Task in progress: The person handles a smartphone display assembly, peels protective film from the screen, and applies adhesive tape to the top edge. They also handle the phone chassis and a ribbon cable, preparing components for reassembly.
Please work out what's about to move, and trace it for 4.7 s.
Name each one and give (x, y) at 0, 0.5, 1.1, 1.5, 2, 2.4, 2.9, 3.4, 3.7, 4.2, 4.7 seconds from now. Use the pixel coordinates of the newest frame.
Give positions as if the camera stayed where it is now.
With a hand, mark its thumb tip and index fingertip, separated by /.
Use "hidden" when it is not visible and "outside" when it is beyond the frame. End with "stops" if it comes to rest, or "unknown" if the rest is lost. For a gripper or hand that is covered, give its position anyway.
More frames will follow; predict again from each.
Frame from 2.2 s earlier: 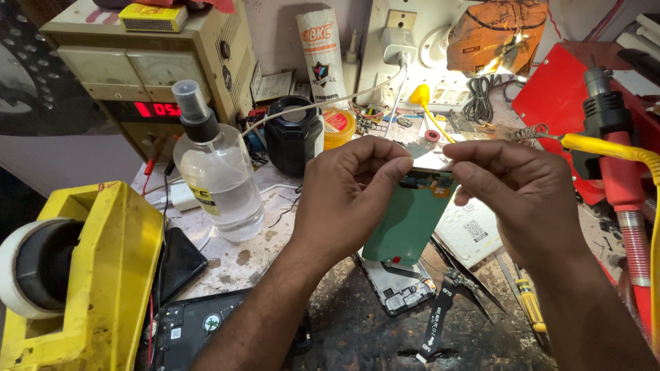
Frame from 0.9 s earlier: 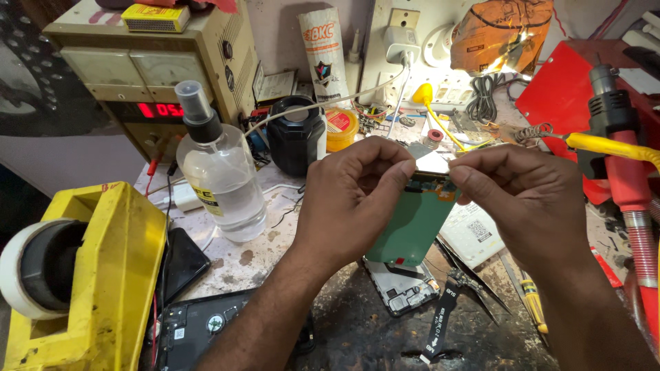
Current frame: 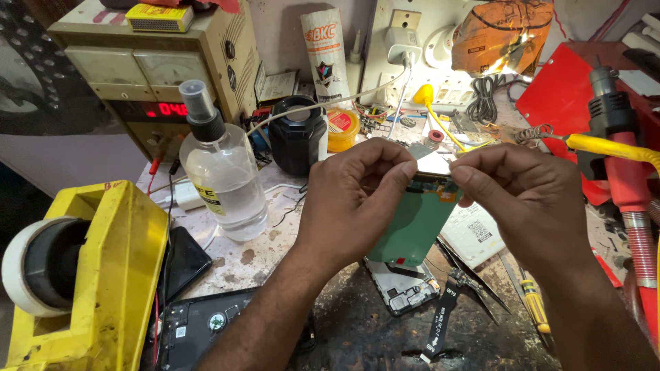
green-backed smartphone display: (411, 222) (412, 222) (414, 222) (415, 224) (414, 224) (416, 224) (419, 228) (425, 230) (421, 253) (410, 264) (403, 261)
left hand: (411, 166)/(410, 167) (411, 165)/(412, 166) (411, 166)/(411, 169) (412, 170)/(411, 169) (414, 170)/(412, 173) (414, 172)/(413, 172) (415, 175)/(414, 173) (428, 204)/(421, 160) (435, 203)/(442, 192) (430, 201)/(439, 184) (421, 196)/(430, 186)
right hand: (460, 174)/(456, 168) (461, 174)/(459, 172) (463, 176)/(461, 175) (464, 179)/(462, 175) (465, 182)/(462, 173) (467, 183)/(463, 176) (457, 206)/(456, 171) (461, 198)/(456, 171) (463, 209)/(454, 173) (455, 246)/(446, 175) (442, 295)/(434, 185)

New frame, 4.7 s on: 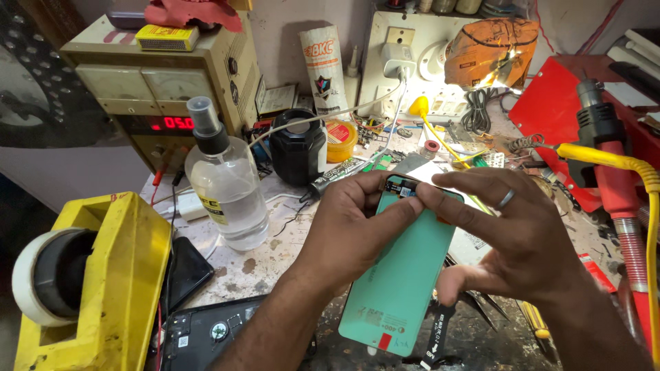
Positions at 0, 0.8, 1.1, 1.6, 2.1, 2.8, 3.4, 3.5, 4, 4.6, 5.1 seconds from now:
green-backed smartphone display: (400, 268) (403, 260) (404, 269) (418, 276) (410, 273) (409, 275) (413, 282) (414, 284) (416, 287) (424, 292) (422, 295)
left hand: (416, 204)/(424, 194) (424, 207)/(431, 190) (420, 211)/(425, 194) (422, 214)/(436, 195) (416, 211)/(423, 198) (415, 215)/(424, 205) (418, 213)/(428, 204) (419, 216)/(430, 209) (426, 221)/(426, 183) (435, 225)/(417, 165) (437, 232)/(413, 166)
right hand: (438, 300)/(427, 194) (442, 204)/(457, 166) (431, 210)/(454, 195) (434, 210)/(456, 197) (435, 205)/(450, 179) (430, 200)/(461, 173) (440, 214)/(452, 170) (444, 210)/(456, 170) (459, 231)/(450, 190) (474, 253)/(448, 202) (477, 301)/(455, 199)

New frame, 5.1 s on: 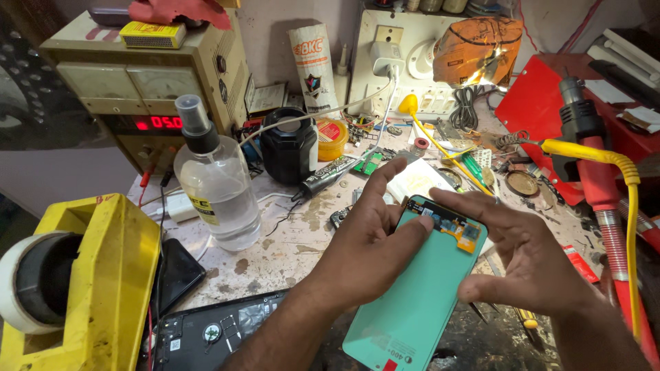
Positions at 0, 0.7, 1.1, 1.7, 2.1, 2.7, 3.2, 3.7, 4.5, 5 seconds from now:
green-backed smartphone display: (415, 289) (417, 280) (412, 285) (405, 284) (417, 273) (414, 279) (412, 278) (414, 275) (416, 272) (425, 277)
left hand: (428, 226)/(403, 163) (426, 223)/(420, 183) (425, 223)/(406, 170) (421, 221)/(402, 162) (424, 217)/(405, 158) (432, 215)/(420, 187) (424, 211)/(410, 169) (414, 205)/(402, 163) (436, 218)/(412, 163) (432, 221)/(413, 166)
right hand: (468, 292)/(445, 194) (473, 243)/(448, 194) (449, 281)/(437, 200) (442, 330)/(432, 203) (520, 215)/(490, 159) (448, 214)/(478, 165) (441, 220)/(466, 168) (473, 216)/(477, 167) (456, 224)/(479, 175) (460, 226)/(486, 174)

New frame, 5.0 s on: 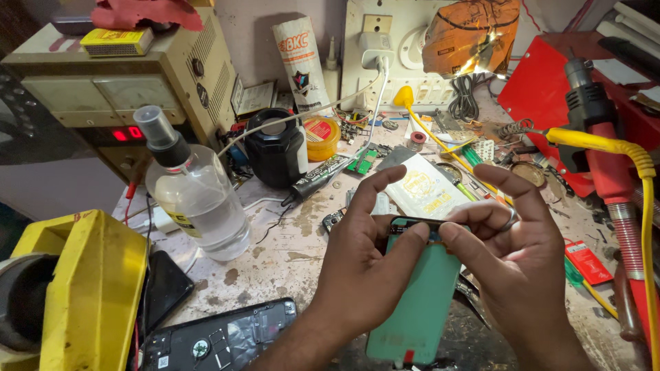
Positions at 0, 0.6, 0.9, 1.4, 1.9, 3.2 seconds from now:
green-backed smartphone display: (415, 291) (425, 296) (434, 273) (445, 237) (456, 230) (441, 278)
left hand: (419, 232)/(399, 171) (433, 240)/(403, 168) (444, 243)/(434, 195) (442, 248)/(453, 226) (444, 245)/(451, 222) (402, 212)/(402, 217)
right hand: (453, 234)/(480, 176) (460, 236)/(486, 182) (474, 241)/(514, 188) (495, 240)/(511, 193) (462, 247)/(512, 175) (470, 280)/(462, 250)

